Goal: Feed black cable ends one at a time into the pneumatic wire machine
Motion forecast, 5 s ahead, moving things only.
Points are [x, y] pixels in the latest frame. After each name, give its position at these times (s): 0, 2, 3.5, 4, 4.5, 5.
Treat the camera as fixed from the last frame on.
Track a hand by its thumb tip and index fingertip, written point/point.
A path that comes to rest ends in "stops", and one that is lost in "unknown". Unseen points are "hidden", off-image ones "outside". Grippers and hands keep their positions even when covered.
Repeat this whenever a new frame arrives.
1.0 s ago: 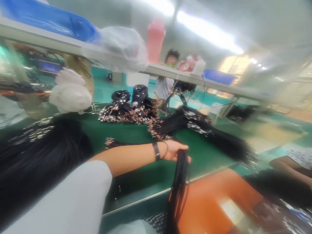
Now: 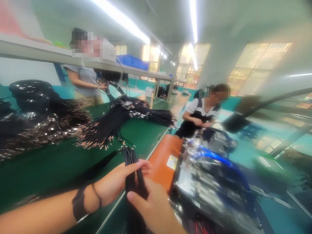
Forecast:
bundle of black cables: [135, 182] hidden [143, 163] [149, 168] [155, 167] [157, 159]

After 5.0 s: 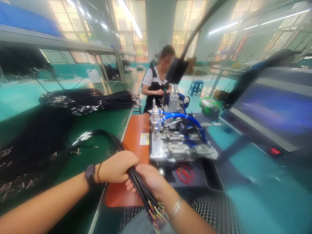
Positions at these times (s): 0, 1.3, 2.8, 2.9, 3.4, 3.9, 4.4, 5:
bundle of black cables: [122, 150] [131, 153] [129, 150] [129, 151] [130, 150] [133, 148] [135, 149] [135, 150]
single black cable: hidden hidden [154, 170] [155, 171] [159, 169] [162, 170] stops
right hand: [136, 166]/[129, 176] [160, 173]/[159, 175] [162, 174]/[159, 178] [161, 175]/[158, 177] [162, 171]/[162, 175] [166, 172]/[166, 175] [166, 175]/[166, 175] [166, 170]/[166, 172]

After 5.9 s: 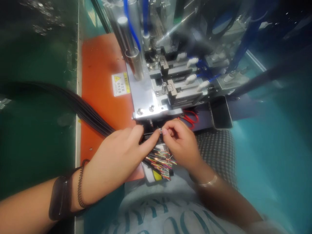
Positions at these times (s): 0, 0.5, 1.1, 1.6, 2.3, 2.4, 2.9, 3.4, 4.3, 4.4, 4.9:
bundle of black cables: [91, 116] [90, 116] [90, 116] [91, 116] [82, 113] [85, 115] [76, 113] [61, 110] [64, 110] [65, 110] [70, 109]
single black cable: [159, 132] [160, 131] [160, 131] [161, 131] [151, 135] [151, 136] [118, 122] stops
left hand: [134, 148]/[158, 131] [137, 150]/[157, 131] [137, 151]/[158, 131] [135, 150]/[159, 131] [131, 146]/[139, 142] [134, 151]/[140, 145] [133, 153]/[140, 146] [140, 152]/[144, 145] [141, 143]/[141, 140] [141, 143]/[140, 142] [142, 143]/[144, 144]
right hand: [165, 130]/[164, 134] [163, 129]/[164, 132] [165, 129]/[165, 133] [163, 129]/[164, 133] [163, 129]/[165, 133] [162, 128]/[164, 133] [167, 164]/[154, 162] [165, 147]/[151, 148] [158, 148]/[151, 146] [159, 141]/[155, 137] [156, 137]/[150, 140]

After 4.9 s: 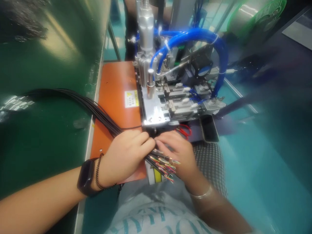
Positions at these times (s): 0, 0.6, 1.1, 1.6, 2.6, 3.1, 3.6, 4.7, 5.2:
bundle of black cables: [100, 114] [106, 116] [108, 116] [109, 116] [107, 119] [105, 118] [109, 121] [109, 118] [111, 118]
single black cable: [154, 139] [160, 139] [161, 138] [163, 137] [155, 140] [139, 130] stops
left hand: [148, 145]/[149, 147] [146, 146]/[159, 138] [149, 144]/[159, 139] [150, 147]/[161, 138] [139, 155]/[146, 147] [137, 153]/[146, 140] [151, 156]/[157, 136] [146, 145]/[156, 137] [149, 143]/[157, 138]
right hand: [160, 141]/[155, 143] [163, 138]/[163, 142] [164, 139]/[164, 141] [165, 136]/[164, 138] [163, 135]/[165, 138] [163, 154]/[155, 149] [164, 145]/[162, 145] [163, 138]/[162, 141] [165, 140]/[163, 143]

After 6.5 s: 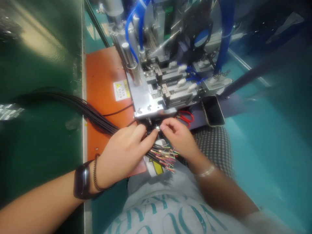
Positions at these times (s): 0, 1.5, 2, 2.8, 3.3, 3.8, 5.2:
bundle of black cables: [93, 116] [96, 117] [93, 116] [89, 120] [82, 112] [83, 111] [83, 114]
left hand: [148, 144]/[156, 131] [144, 139]/[158, 129] [135, 137]/[140, 135] [138, 149]/[142, 139] [130, 137]/[140, 127] [131, 141]/[138, 136] [141, 140]/[143, 137]
right hand: [161, 126]/[162, 130] [160, 127]/[161, 130] [159, 126]/[157, 126] [164, 150]/[152, 152] [160, 142]/[153, 141] [157, 149]/[154, 140] [154, 138]/[155, 138]

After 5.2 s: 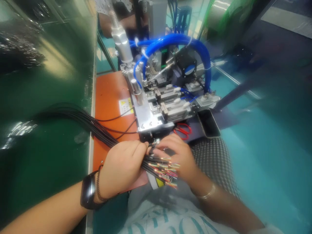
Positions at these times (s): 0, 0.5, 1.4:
bundle of black cables: [97, 130] [99, 130] [104, 130]
left hand: [144, 152]/[146, 149] [148, 158]/[150, 148] [144, 155]/[154, 143]
right hand: [155, 150]/[156, 150] [158, 146]/[155, 147] [161, 141]/[162, 144]

